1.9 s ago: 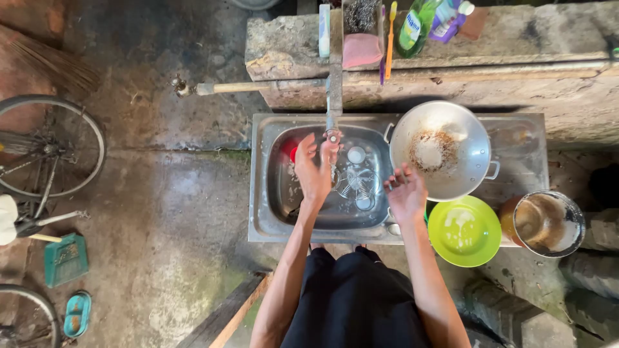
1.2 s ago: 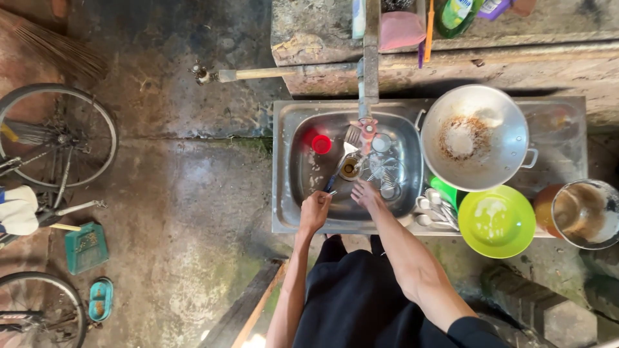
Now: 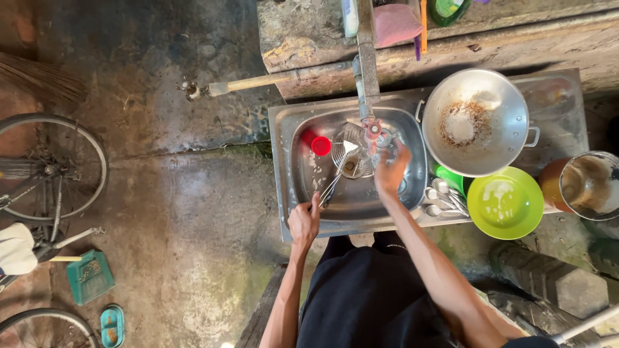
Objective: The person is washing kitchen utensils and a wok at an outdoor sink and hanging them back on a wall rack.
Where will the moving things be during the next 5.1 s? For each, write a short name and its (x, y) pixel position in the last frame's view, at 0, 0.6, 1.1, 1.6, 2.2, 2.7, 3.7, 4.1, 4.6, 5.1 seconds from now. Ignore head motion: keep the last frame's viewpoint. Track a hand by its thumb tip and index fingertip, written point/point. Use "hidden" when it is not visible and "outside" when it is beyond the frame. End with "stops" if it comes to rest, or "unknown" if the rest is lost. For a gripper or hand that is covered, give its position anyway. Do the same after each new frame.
wire spider skimmer with metal handle: (352, 157) (366, 162) (384, 162) (380, 161) (355, 170) (374, 158) (488, 150) (466, 149) (413, 129) (404, 139)
left hand: (317, 194)/(314, 209) (325, 200)/(317, 216) (349, 189)/(340, 207) (340, 194)/(333, 210) (307, 211)/(306, 229) (318, 188)/(318, 200) (371, 138)/(373, 133) (376, 147)/(368, 156) (361, 149)/(355, 164) (351, 151)/(356, 170)
right hand: (384, 149)/(395, 141) (365, 168)/(352, 143) (367, 150)/(367, 129) (364, 146)/(363, 129) (369, 147)/(360, 133) (410, 120)/(402, 144) (555, 145)/(534, 162) (517, 128)/(503, 136) (383, 135)/(389, 111) (357, 157)/(366, 153)

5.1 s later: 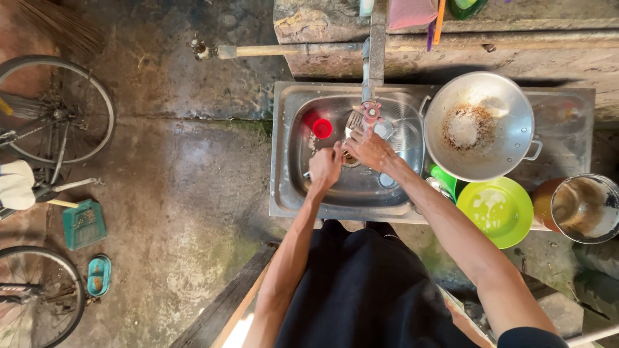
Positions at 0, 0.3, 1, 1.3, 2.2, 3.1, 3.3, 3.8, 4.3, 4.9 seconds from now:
wire spider skimmer with metal handle: (393, 136) (369, 141) (345, 149) (337, 157) (303, 161) (149, 41) (133, 2) outside outside outside
left hand: (340, 143)/(343, 162) (322, 150)/(316, 163) (295, 165)/(289, 176) (283, 166)/(281, 182) (208, 131)/(214, 126) (38, 77)/(49, 74) (33, 41)/(44, 41) outside outside outside
right hand: (346, 149)/(356, 146) (342, 153)/(335, 131) (368, 130)/(365, 123) (374, 134)/(366, 152) (336, 163)/(330, 159) (197, 28)/(196, 23) outside outside outside outside

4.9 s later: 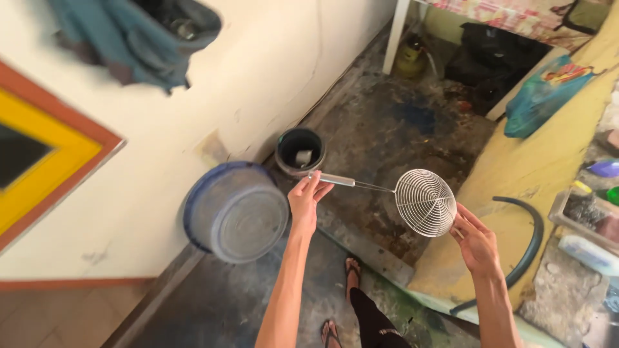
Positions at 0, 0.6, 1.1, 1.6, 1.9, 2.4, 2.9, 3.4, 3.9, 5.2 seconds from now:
wire spider skimmer with metal handle: (423, 201) (436, 108) (445, 56) outside outside outside outside outside outside hidden
left hand: (315, 174)/(322, 174) (357, 60)/(361, 66) (392, 1)/(395, 9) outside outside outside outside outside outside outside
right hand: (458, 215)/(455, 203) (461, 134)/(461, 129) (464, 88)/(466, 85) outside outside outside outside outside outside outside

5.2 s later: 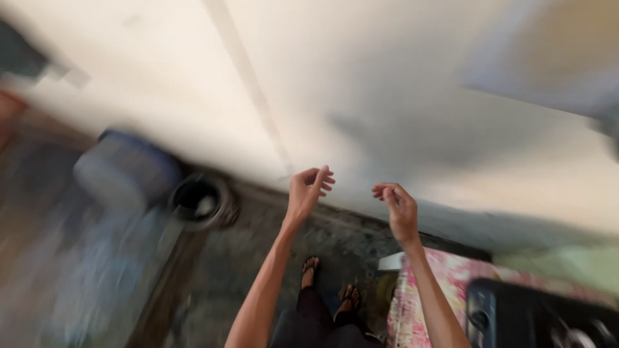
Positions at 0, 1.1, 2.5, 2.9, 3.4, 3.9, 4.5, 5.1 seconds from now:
left hand: (326, 168)/(332, 175) outside outside outside outside outside outside outside
right hand: (384, 190)/(378, 188) (77, 192)/(83, 200) outside outside outside outside outside outside

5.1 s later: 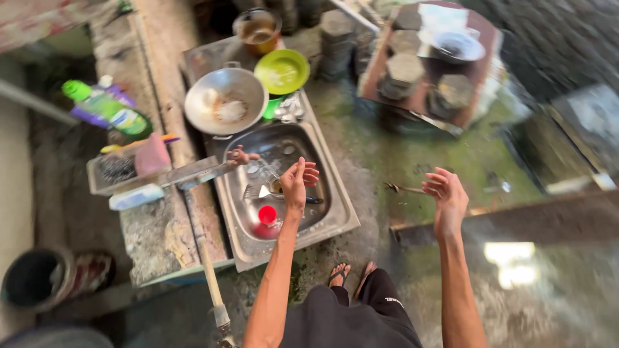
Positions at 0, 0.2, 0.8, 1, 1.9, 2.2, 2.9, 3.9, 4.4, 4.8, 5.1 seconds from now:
slotted metal spatula with blue handle: (275, 194) (275, 194) (275, 194) (275, 194) (275, 194) (248, 132) (246, 131) (236, 76) (246, 73) stops
left hand: (300, 159)/(313, 166) (279, 142)/(293, 148) (226, 162)/(238, 158) (216, 167)/(229, 163) (222, 112)/(231, 110) (257, 132)/(257, 140) (272, 134)/(265, 140) (245, 82)/(252, 98) (254, 78)/(258, 93) (260, 81)/(265, 97) (257, 82)/(259, 97)
right hand: (454, 176)/(437, 170) (418, 111)/(402, 112) (300, 32)/(290, 46) (274, 29)/(266, 43) (225, 15)/(224, 29) (218, 8)/(219, 21) (222, 9)/(223, 22) (216, 58)/(208, 61) (234, 70)/(219, 76) (229, 84)/(217, 85) (225, 81)/(234, 84)

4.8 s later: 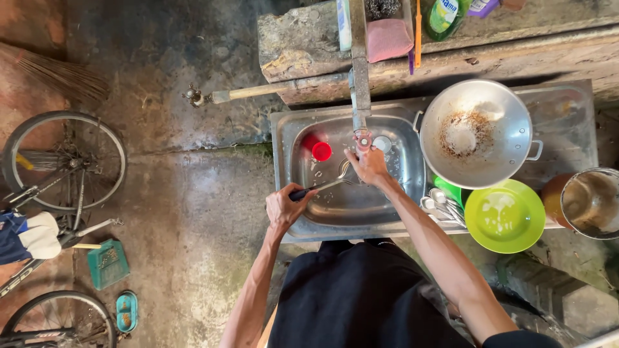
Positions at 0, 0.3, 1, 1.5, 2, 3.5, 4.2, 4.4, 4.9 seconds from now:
slotted metal spatula with blue handle: (331, 184) (332, 181) (374, 170) (421, 168) (435, 169) (412, 177) (400, 169) (394, 169) (378, 171)
left hand: (316, 191)/(301, 191) (313, 188)/(301, 185) (334, 160)/(330, 173) (358, 150)/(368, 165) (372, 161)/(382, 157) (349, 172)/(359, 166) (328, 164)/(342, 157) (325, 165)/(341, 160) (313, 167)/(333, 164)
right hand: (347, 152)/(354, 138) (366, 146)/(367, 155) (431, 153)/(423, 156) (497, 155)/(485, 158) (511, 157)/(499, 157) (474, 169)/(453, 177) (452, 165)/(447, 157) (445, 163)/(438, 158) (383, 164)/(389, 164)

